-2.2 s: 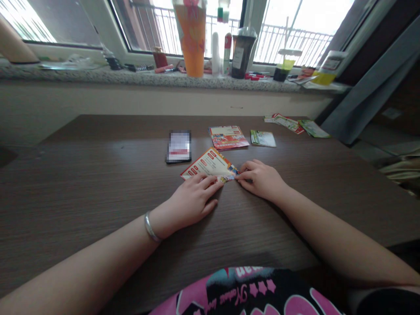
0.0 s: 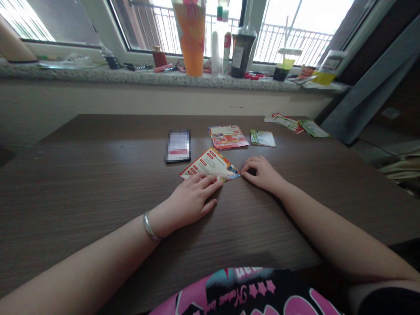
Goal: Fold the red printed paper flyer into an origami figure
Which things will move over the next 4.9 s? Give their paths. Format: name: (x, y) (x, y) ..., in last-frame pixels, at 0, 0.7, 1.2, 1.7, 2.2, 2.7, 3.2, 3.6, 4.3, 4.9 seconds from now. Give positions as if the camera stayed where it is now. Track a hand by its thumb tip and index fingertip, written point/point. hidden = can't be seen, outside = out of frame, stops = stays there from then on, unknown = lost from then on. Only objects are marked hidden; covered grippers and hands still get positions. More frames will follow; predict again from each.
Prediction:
red printed paper flyer: (211, 166) (212, 166) (211, 166) (211, 166) (213, 164) (213, 166) (213, 167) (218, 173) (219, 186) (219, 180)
left hand: (217, 201)/(224, 185) (217, 200)/(224, 185) (217, 200)/(223, 185) (217, 200)/(223, 184) (217, 199)/(225, 182) (203, 194)/(215, 184) (195, 191)/(201, 192) (200, 188)/(202, 185) (210, 192)/(209, 179) (218, 200)/(220, 191)
right hand: (242, 173)/(243, 175) (240, 171)/(242, 170) (244, 170)/(242, 167) (246, 168)/(239, 166) (234, 183)/(227, 183) (236, 183)/(228, 184) (237, 184)/(228, 184) (242, 175)/(230, 175) (238, 188)/(227, 184) (231, 195)/(223, 184)

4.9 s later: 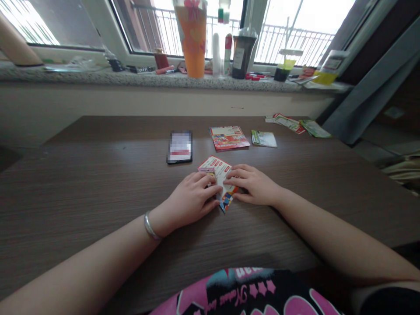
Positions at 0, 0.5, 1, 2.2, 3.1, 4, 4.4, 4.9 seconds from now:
red printed paper flyer: (220, 181) (223, 179) (228, 175) (237, 178) (238, 174) stops
left hand: (219, 201)/(221, 192) (218, 203)/(217, 189) (214, 193)/(220, 186) (217, 211)/(228, 189) (218, 211)/(230, 190) (221, 207)/(228, 191) (219, 204)/(227, 192) (213, 200)/(223, 195)
right hand: (232, 196)/(224, 185) (235, 197)/(225, 185) (234, 194)/(231, 193) (241, 178)/(243, 179) (231, 185)/(234, 184) stops

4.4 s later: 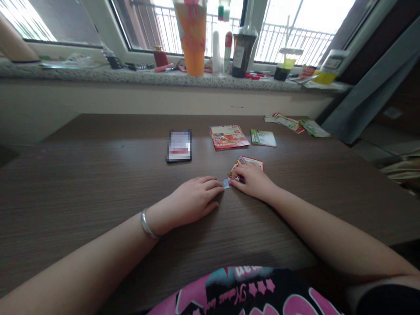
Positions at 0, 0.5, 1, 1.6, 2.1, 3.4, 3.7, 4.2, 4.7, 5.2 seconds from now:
red printed paper flyer: (236, 172) (237, 173) (237, 174) (235, 172) (234, 173) (225, 168) (224, 168) (221, 168) (219, 168) (222, 177)
left hand: (219, 203)/(226, 191) (213, 199)/(223, 194) (214, 197)/(226, 189) (216, 199)/(227, 190) (220, 200)/(223, 195) (217, 206)/(225, 190) (216, 205)/(225, 191) (216, 206)/(223, 194) (217, 205)/(225, 189) (220, 201)/(225, 200)
right hand: (230, 183)/(234, 182) (231, 183)/(235, 182) (230, 183)/(235, 182) (230, 182)/(234, 182) (229, 181)/(232, 181) (230, 186)/(226, 188) (230, 186)/(225, 187) (232, 188)/(224, 188) (232, 187)/(224, 188) (234, 172)/(232, 169)

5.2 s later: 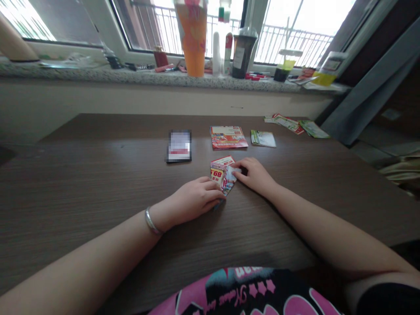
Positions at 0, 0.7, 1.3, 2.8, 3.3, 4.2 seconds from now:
left hand: (221, 201)/(225, 200) (225, 198)/(233, 185) (218, 196)/(221, 179) (217, 200)/(220, 181) (218, 200)/(220, 179) (221, 201)/(219, 174)
right hand: (234, 172)/(232, 169) (234, 171)/(237, 172) (226, 196)/(221, 197) (237, 172)/(232, 172) (230, 178)/(236, 169) (226, 183)/(237, 155)

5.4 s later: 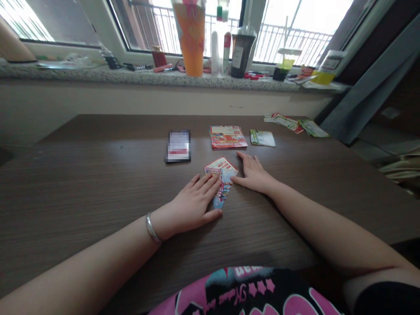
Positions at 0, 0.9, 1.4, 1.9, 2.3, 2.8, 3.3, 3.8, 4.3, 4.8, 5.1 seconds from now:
red printed paper flyer: (221, 180) (220, 182) (219, 181) (218, 185) (217, 182) (217, 183) (216, 183) (215, 182) (216, 172) stops
left hand: (223, 213)/(223, 182) (219, 205)/(219, 179) (211, 193)/(210, 175) (210, 189)/(208, 165) (200, 169)/(203, 161) (208, 191)/(218, 187) (198, 188)/(202, 183) (189, 185)/(194, 184) (197, 182)/(192, 183) (202, 177)/(193, 171) (202, 179)/(194, 174)
right hand: (231, 178)/(235, 153) (228, 180)/(223, 167) (236, 172)/(227, 172) (231, 190)/(218, 180) (231, 188)/(218, 178) (231, 188)/(220, 177) (236, 194)/(227, 177) (238, 184)/(229, 181) (239, 179)/(235, 180) (230, 178)/(236, 167) (231, 179)/(235, 165)

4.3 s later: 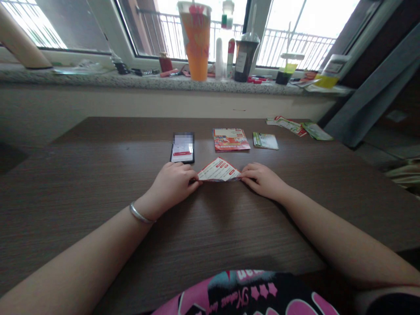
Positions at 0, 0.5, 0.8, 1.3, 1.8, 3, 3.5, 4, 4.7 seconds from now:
left hand: (202, 182)/(197, 182) (207, 177)/(198, 171) (206, 179)/(199, 174) (199, 177)/(197, 175) (197, 174)/(201, 173) (210, 196)/(215, 193) (221, 197)/(213, 197) (213, 184)/(205, 192) (210, 184)/(204, 188)
right hand: (242, 179)/(238, 181) (233, 178)/(239, 168) (234, 179)/(238, 166) (242, 178)/(238, 168) (241, 175)/(239, 176) (233, 188)/(232, 191) (232, 192)/(230, 193) (231, 189)/(230, 189) (230, 190)/(225, 189)

